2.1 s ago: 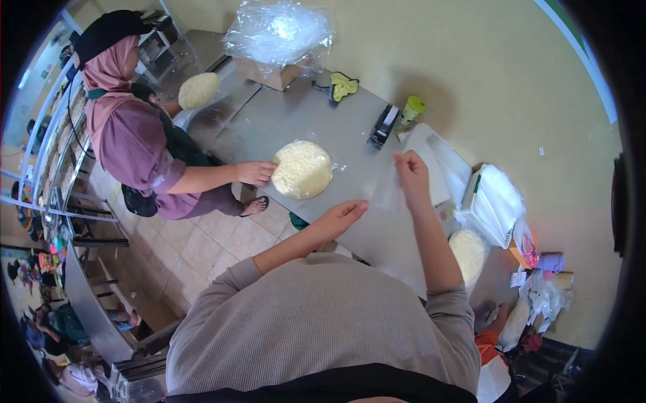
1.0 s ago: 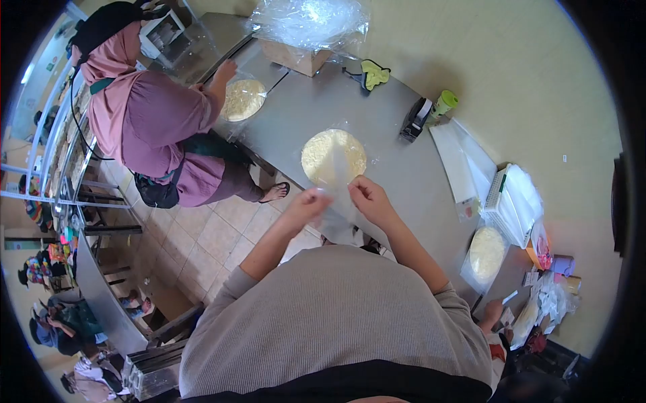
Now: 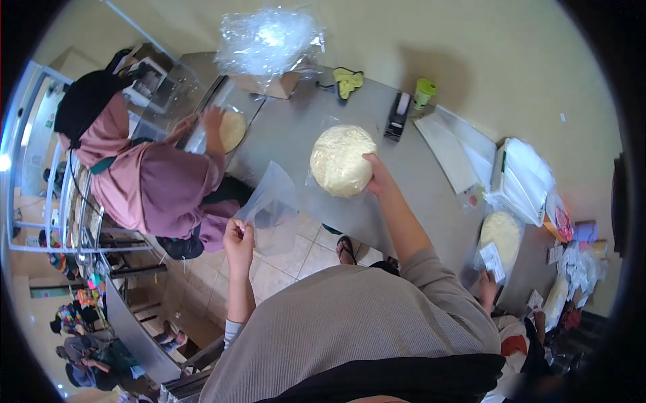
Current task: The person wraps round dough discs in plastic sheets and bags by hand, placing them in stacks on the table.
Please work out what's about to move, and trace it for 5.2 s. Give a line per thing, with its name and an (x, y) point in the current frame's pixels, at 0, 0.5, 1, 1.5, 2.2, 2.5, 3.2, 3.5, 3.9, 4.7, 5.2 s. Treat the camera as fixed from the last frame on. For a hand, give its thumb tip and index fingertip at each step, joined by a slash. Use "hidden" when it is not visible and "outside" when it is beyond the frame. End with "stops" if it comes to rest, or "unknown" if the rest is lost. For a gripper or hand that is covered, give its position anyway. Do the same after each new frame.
round plastic-wrapped dough disc: (342, 160) (478, 223) (455, 253) (443, 240) (452, 224) (461, 217) (418, 223) (409, 219) (450, 244) (506, 244) (503, 243)
clear plastic bag: (270, 207) (359, 162) (409, 187) (406, 177) (411, 204) (429, 200) (410, 220) (403, 217) (442, 241) (503, 246) (501, 247)
left hand: (250, 222)/(245, 230) (364, 177)/(359, 180) (434, 211)/(430, 211) (402, 215)/(402, 208) (429, 253)/(423, 243) (438, 247)/(432, 237) (423, 270)/(413, 264) (413, 257)/(414, 265) (481, 253)/(474, 267) (446, 250)/(446, 252) (425, 260)/(426, 258)
right hand: (366, 154)/(355, 151) (497, 220)/(486, 201) (477, 239)/(462, 230) (461, 226)/(447, 220) (474, 211)/(458, 202) (487, 205)/(472, 192) (445, 239)/(435, 235) (453, 250)/(454, 240) (475, 261)/(478, 242) (521, 237)/(518, 234) (541, 193)/(542, 193)

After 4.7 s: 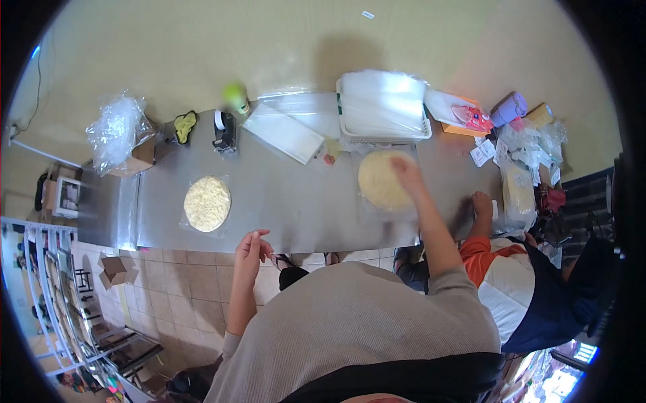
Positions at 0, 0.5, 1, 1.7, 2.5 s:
clear plastic bag: hidden (381, 99) (298, 140) (185, 217) (154, 277)
left hand: (254, 232)/(268, 233) (241, 250)/(250, 247) (244, 235)/(253, 229) (170, 235)/(173, 228) (139, 286)/(139, 279)
right hand: (392, 164)/(391, 162) (393, 104)/(398, 104) (297, 127)/(302, 133) (170, 231)/(186, 237) (205, 189)/(208, 189)

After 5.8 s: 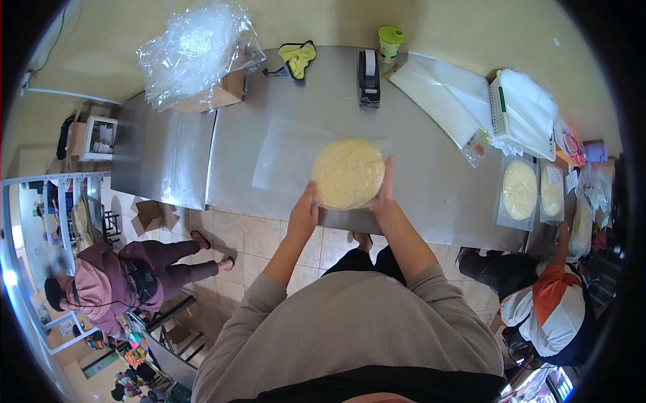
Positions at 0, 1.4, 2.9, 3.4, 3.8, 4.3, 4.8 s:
round plastic-wrapped dough disc: (348, 174) hidden (348, 187) (339, 186) (323, 194) (323, 194) (428, 192)
clear plastic bag: (295, 158) (295, 158) (304, 180) (316, 192) (325, 198) (326, 197) (435, 195)
left hand: (312, 205)/(311, 182) (310, 227)/(305, 219) (327, 226)/(320, 217) (354, 232)/(347, 221) (348, 250)/(341, 242) (343, 234)/(351, 239) (446, 222)/(438, 240)

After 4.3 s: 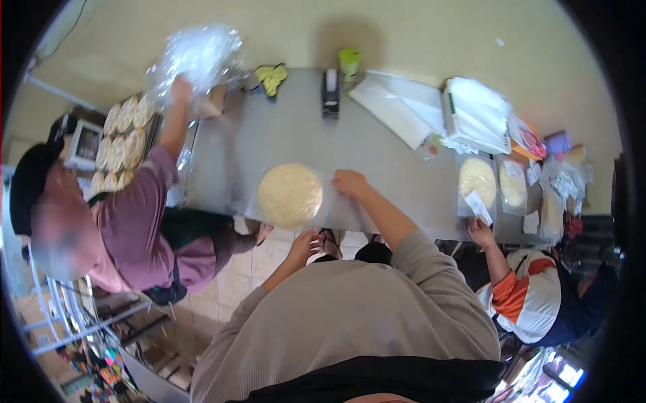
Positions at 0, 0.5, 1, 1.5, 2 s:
round plastic-wrapped dough disc: (290, 195) (383, 184) (486, 174) (473, 185) (473, 185)
clear plastic bag: (293, 196) (386, 185) (488, 175) (473, 188) (473, 188)
left hand: (308, 228)/(316, 235) (390, 189)/(386, 207) (462, 172)/(461, 184) (440, 196)/(438, 200) (397, 213)/(393, 205)
right hand: (334, 181)/(338, 179) (394, 202)/(385, 175) (503, 190)/(501, 176) (461, 204)/(458, 197) (445, 210)/(441, 202)

